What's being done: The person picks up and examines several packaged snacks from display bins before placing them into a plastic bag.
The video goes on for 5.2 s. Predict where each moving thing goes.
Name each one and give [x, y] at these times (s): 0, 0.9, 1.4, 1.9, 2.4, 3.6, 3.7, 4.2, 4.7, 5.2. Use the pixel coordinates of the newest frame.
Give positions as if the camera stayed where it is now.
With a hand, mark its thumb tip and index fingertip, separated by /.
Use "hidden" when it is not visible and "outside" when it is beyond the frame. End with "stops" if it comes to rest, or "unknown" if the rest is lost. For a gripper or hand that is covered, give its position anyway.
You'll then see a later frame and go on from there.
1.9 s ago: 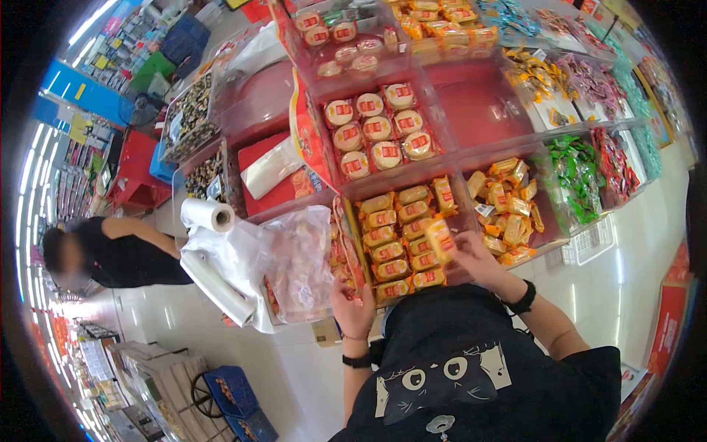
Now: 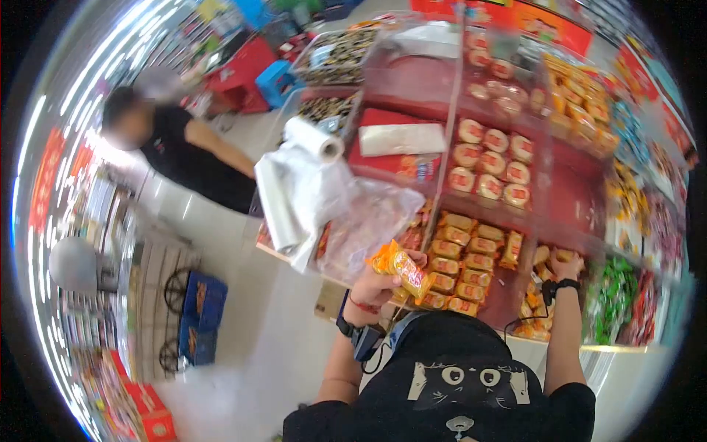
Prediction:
bunch of orange-wrapped snack cakes: [401, 269] [478, 273] [488, 305] [485, 299] [491, 296] [513, 281] [506, 284] [498, 287] stops
left hand: [399, 281]/[413, 255] [488, 293]/[491, 251] [501, 309]/[513, 283] [495, 305]/[505, 286] [497, 292]/[501, 276] [439, 230]/[455, 230] [418, 230]/[434, 229] [356, 263]/[369, 258] [347, 269]/[359, 265] [351, 269]/[362, 266]
right hand: [556, 251]/[576, 245] [476, 311]/[497, 280] [476, 336]/[504, 271] [467, 323]/[501, 269] [474, 320]/[518, 268] [510, 296]/[522, 260] [506, 297]/[506, 263] [505, 297]/[494, 277] [502, 292]/[495, 271] [503, 285]/[503, 268]

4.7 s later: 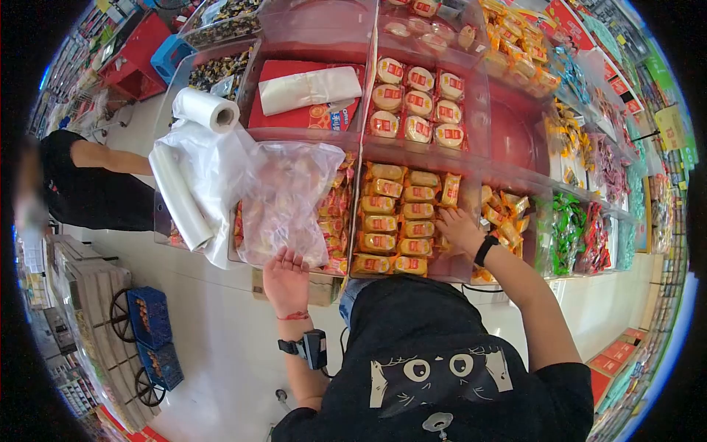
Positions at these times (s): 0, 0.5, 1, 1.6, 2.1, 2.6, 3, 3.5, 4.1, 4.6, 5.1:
bunch of orange-wrapped snack cakes: [444, 234] [445, 234] [448, 229] [449, 230] [448, 225] [452, 227] [450, 226] [450, 226] [463, 228] [473, 231] [473, 231]
left hand: [272, 258]/[283, 249] [277, 256]/[288, 249] [279, 257]/[291, 248] [291, 261]/[303, 256] [283, 274]/[296, 270] [281, 272]/[295, 268] [282, 273]/[295, 269] [278, 273]/[290, 266] [277, 270]/[289, 266] [279, 269]/[286, 273] [271, 255]/[279, 253]
right hand: [449, 241]/[438, 220] [451, 236]/[448, 217] [458, 237]/[459, 226] [457, 212]/[454, 200] [448, 241]/[448, 237] [450, 242]/[449, 227] [449, 242]/[447, 228] [452, 237]/[453, 230] [460, 234]/[463, 213] [496, 247]/[515, 229] [536, 247]/[544, 227]

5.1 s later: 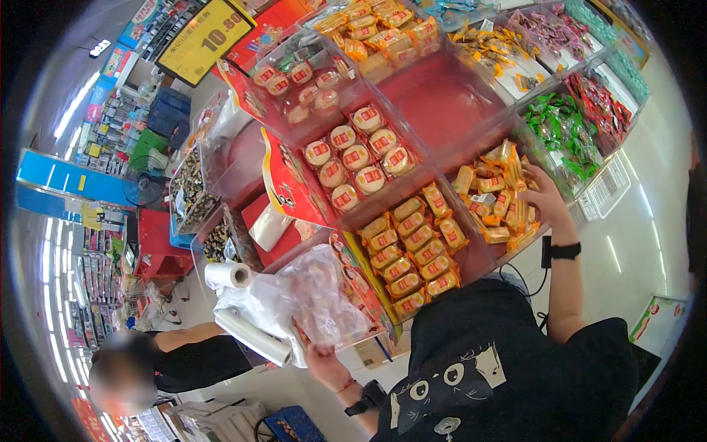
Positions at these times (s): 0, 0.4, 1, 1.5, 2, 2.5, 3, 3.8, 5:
bunch of orange-wrapped snack cakes: [516, 179] [411, 281] [388, 299] [403, 321] [405, 329] [375, 335] [374, 281] [412, 278] [414, 256]
left hand: [314, 347]/[318, 344] [402, 282]/[400, 260] [391, 315]/[392, 286] [402, 341]/[401, 304] [417, 347]/[402, 313] [391, 356]/[363, 311] [362, 274]/[375, 266] [407, 268]/[402, 261] [434, 268]/[400, 246]
right hand: [522, 197]/[520, 168] [443, 292]/[405, 259] [405, 326]/[389, 281] [418, 343]/[393, 332] [475, 232]/[471, 220] [516, 176]/[522, 165] [463, 281]/[459, 251] [427, 311]/[419, 268] [427, 277]/[434, 235]

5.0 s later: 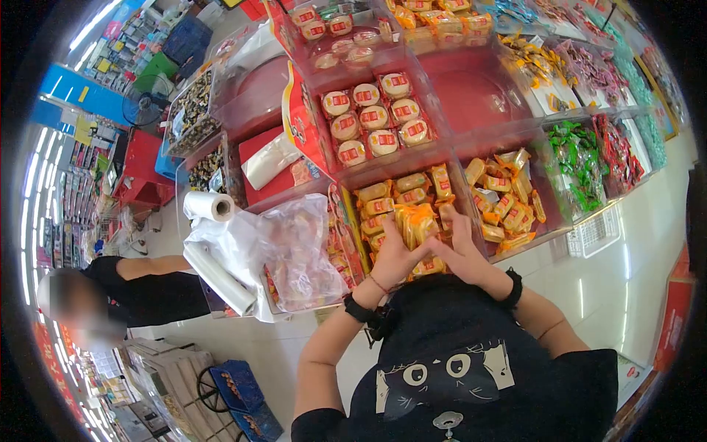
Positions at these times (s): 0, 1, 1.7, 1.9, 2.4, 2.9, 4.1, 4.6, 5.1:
bunch of orange-wrapped snack cakes: [418, 225] [461, 230] [457, 240] [457, 240] [458, 241] [457, 244] stops
left hand: [435, 243]/[405, 212] [375, 238]/[376, 224] [359, 239]/[367, 233] [364, 240]/[372, 234] [416, 275]/[422, 269] [410, 268]/[411, 269] [374, 271]/[378, 259] [381, 271]/[381, 267] [380, 270]/[381, 266]
right hand: [429, 249]/[442, 210] [451, 245]/[472, 218] [453, 251]/[461, 233] [452, 249]/[461, 232] [450, 246]/[463, 232] [455, 244]/[460, 231] [456, 248]/[469, 235] [449, 248]/[469, 234] [466, 247]/[469, 244]

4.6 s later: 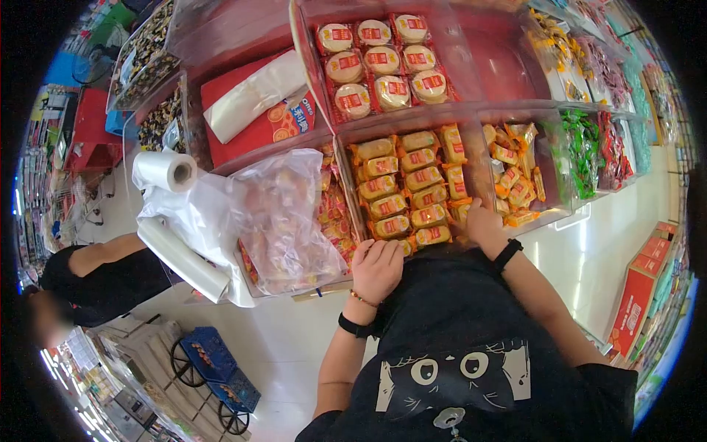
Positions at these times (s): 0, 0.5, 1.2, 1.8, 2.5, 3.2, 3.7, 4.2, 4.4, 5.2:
bunch of orange-wrapped snack cakes: hidden hidden hidden hidden hidden hidden hidden [507, 141] [504, 141] [492, 145]
left hand: [398, 253]/[399, 249] [398, 252]/[401, 248] [398, 251]/[400, 248] [400, 250]/[400, 249] [398, 250]/[401, 248] [402, 251]/[403, 250] [412, 262]/[411, 258] [410, 278]/[411, 276] [404, 280]/[405, 279] [379, 283]/[378, 283]
right hand: [459, 220]/[480, 207] [478, 221]/[480, 219] [463, 221]/[470, 213] [471, 218]/[471, 214] [468, 199]/[464, 180] [515, 166]/[518, 146] [493, 127]/[505, 132] [501, 147]/[516, 140] [496, 147]/[511, 146] [501, 134]/[506, 133]

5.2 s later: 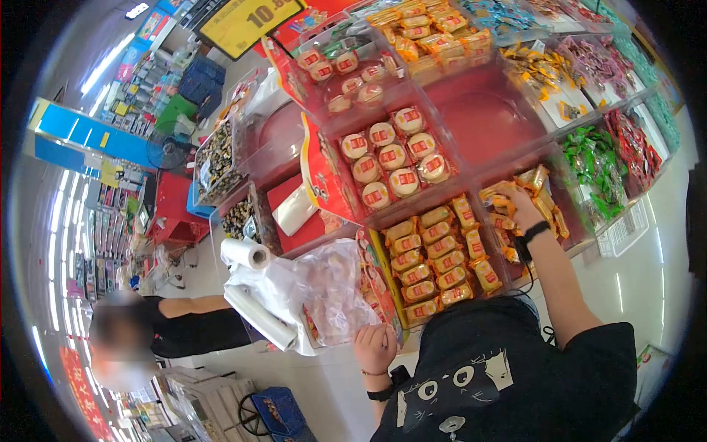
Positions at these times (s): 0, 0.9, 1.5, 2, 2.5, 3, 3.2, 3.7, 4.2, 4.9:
bunch of orange-wrapped snack cakes: [499, 202] [450, 265] [441, 266] [430, 270] [427, 275] [404, 310] [392, 315] [407, 323] [406, 319] [404, 233]
left hand: [389, 330]/[387, 330] [417, 289]/[421, 249] [421, 286]/[417, 253] [421, 286]/[412, 256] [431, 297]/[421, 264] [421, 328]/[413, 287] [397, 324]/[401, 291] [403, 318]/[410, 294] [400, 318]/[405, 294] [354, 321]/[361, 306]
right hand: [501, 190]/[512, 185] [461, 265]/[465, 224] [450, 272]/[471, 233] [459, 257]/[444, 247] [454, 276]/[464, 250] [414, 362]/[409, 289] [421, 358]/[403, 294] [411, 343]/[387, 290] [411, 341]/[381, 297] [391, 237]/[424, 215]

